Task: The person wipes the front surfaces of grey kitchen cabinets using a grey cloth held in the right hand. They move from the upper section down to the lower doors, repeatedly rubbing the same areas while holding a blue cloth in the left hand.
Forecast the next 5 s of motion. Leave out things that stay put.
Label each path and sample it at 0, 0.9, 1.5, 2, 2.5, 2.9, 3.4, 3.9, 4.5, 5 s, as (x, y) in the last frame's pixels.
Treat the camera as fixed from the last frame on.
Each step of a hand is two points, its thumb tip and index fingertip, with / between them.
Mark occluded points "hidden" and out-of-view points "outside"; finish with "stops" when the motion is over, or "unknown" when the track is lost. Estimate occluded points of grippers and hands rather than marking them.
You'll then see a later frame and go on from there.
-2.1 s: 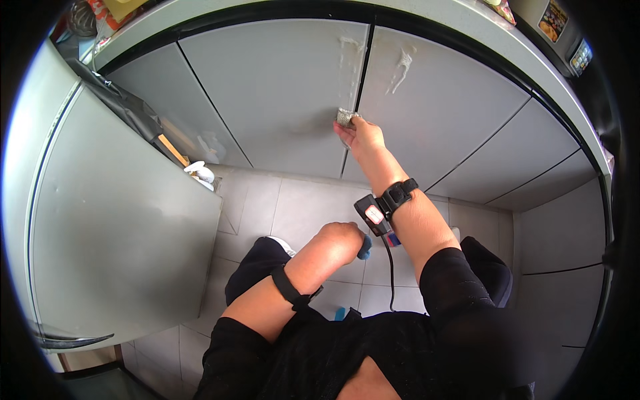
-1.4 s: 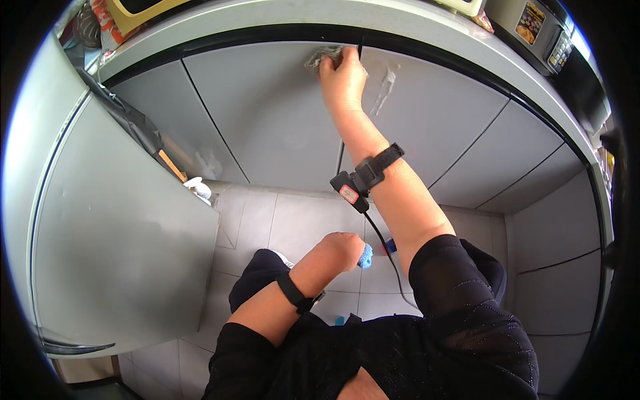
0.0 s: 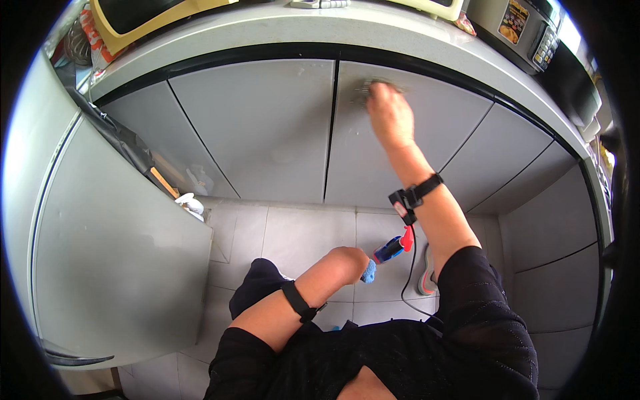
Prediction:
grey cloth: (368, 91) (357, 63) (359, 71) (356, 73) (306, 58) (389, 77) (316, 83) (314, 76) (341, 70) (375, 70)
blue cloth: (368, 271) (372, 273) (378, 271) (381, 272) (376, 271) (374, 272) (370, 268) (369, 270) stops
left hand: (352, 273)/(359, 276) (357, 273)/(361, 275) (365, 272)/(371, 276) (369, 274)/(374, 278) (366, 274)/(367, 277) (360, 274)/(368, 277) (352, 270)/(359, 273) (350, 271)/(355, 273) (356, 274)/(360, 275) (357, 276)/(362, 278)
right hand: (370, 101)/(374, 91) (338, 78)/(346, 71) (353, 87)/(357, 82) (345, 87)/(346, 84) (307, 74)/(306, 72) (384, 90)/(383, 86) (316, 98)/(312, 96) (315, 90)/(311, 88) (336, 80)/(335, 81) (371, 81)/(373, 81)

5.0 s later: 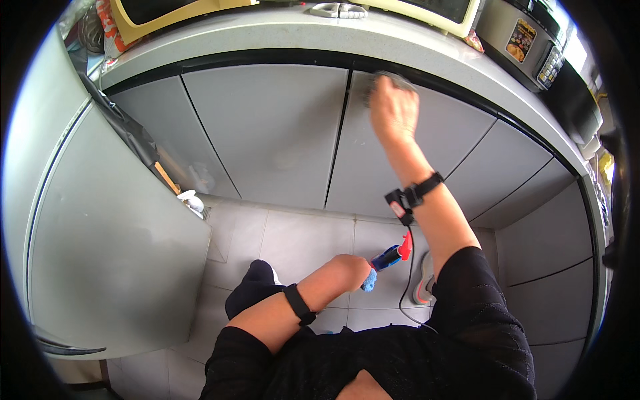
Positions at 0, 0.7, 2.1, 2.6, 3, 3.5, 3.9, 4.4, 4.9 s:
grey cloth: (385, 81) (378, 70) (344, 139) (345, 73) (348, 65) (298, 73) (336, 62) (298, 59) (404, 82)
right hand: (380, 91)/(382, 92) (374, 80)/(370, 74) (343, 149)/(336, 145) (343, 91)/(336, 85) (350, 79)/(347, 76) (302, 88)/(291, 80) (338, 79)/(334, 73) (305, 77)/(301, 72) (409, 97)/(409, 91)

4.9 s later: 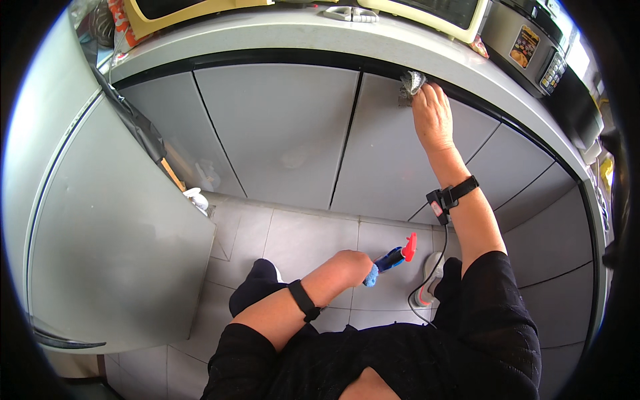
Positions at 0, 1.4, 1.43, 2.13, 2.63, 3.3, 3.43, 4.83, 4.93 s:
grey cloth: (411, 85) (357, 113) (360, 103) (358, 80) (358, 82) (347, 132) (353, 113) (361, 115) (367, 84)
right hand: (416, 100)/(416, 94) (369, 115)/(363, 110) (375, 105)/(369, 99) (373, 92)/(369, 88) (374, 96)/(371, 90) (361, 136)/(357, 133) (372, 112)/(369, 110) (371, 115)/(371, 113) (377, 98)/(375, 94)

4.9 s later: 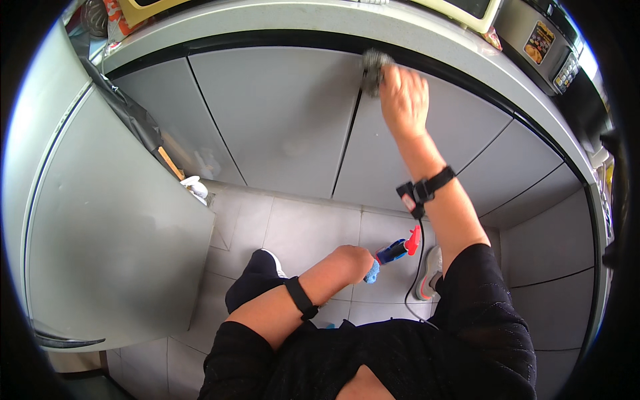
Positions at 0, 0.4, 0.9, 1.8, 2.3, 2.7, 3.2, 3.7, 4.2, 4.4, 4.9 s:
grey cloth: (375, 70) (358, 109) (359, 93) (344, 90) (323, 55) (318, 55) (221, 85) (420, 89) (426, 96) (382, 76) (376, 74)
right hand: (385, 85)/(383, 81) (365, 117)/(364, 117) (369, 110)/(365, 107) (352, 113)/(345, 105) (356, 88)/(337, 70) (335, 92)/(317, 67) (262, 101)/(237, 85) (409, 112)/(409, 84) (406, 113)/(412, 86) (380, 105)/(383, 80) (388, 105)/(380, 78)

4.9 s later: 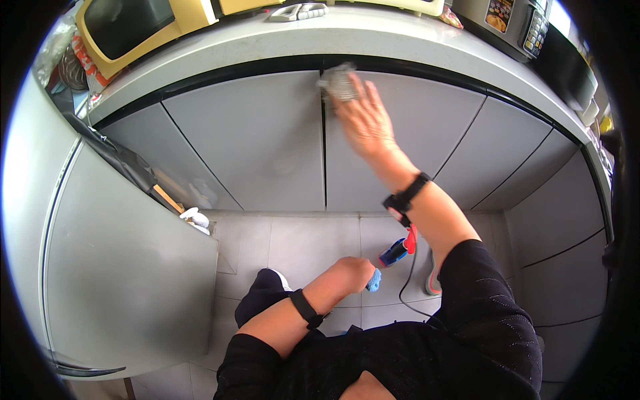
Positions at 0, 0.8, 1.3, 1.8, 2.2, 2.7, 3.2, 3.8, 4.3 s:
grey cloth: (338, 83) (375, 98) (350, 70) (326, 84) (371, 118) (330, 83) (418, 88) (468, 114) (375, 247)
blue cloth: (374, 280) (373, 277) (375, 276) (372, 277) (369, 278) (370, 275) (365, 280) (363, 277) (356, 288)
left hand: (361, 280)/(368, 284) (362, 278)/(365, 282) (361, 278)/(367, 280) (361, 278)/(367, 281) (355, 281)/(361, 283) (356, 276)/(358, 274) (349, 281)/(354, 280) (349, 277)/(352, 276) (352, 297)/(350, 286)
right hand: (356, 111)/(342, 87) (388, 123)/(371, 101) (363, 100)/(346, 78) (351, 113)/(335, 94) (386, 135)/(378, 118) (360, 110)/(345, 87) (402, 111)/(409, 85) (442, 125)/(456, 107) (389, 227)/(380, 228)

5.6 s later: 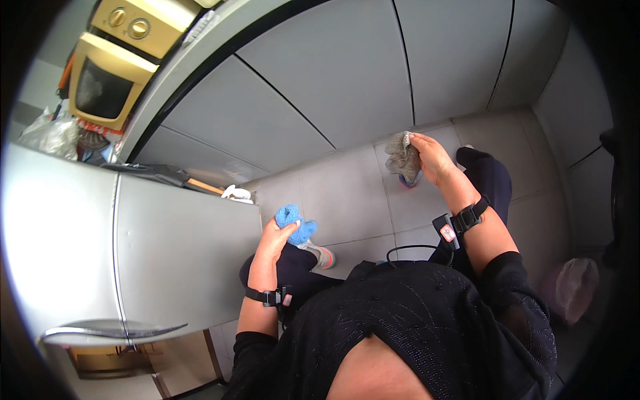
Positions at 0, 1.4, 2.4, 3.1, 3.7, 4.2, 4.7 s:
grey cloth: (402, 157) (359, 39) (410, 102) (368, 89) (371, 112) (333, 83) (367, 126)
blue cloth: (294, 223) (329, 209) (319, 219) (325, 211) stops
left hand: (298, 221)/(296, 213) (325, 219)/(326, 209) (311, 226)/(314, 213) (315, 220)/(318, 208) (311, 225)/(316, 212) stops
right hand: (410, 135)/(399, 137) (354, 43)/(363, 31) (401, 93)/(411, 100) (349, 84)/(369, 87) (369, 101)/(380, 106) (317, 91)/(340, 81) (375, 115)/(376, 118)

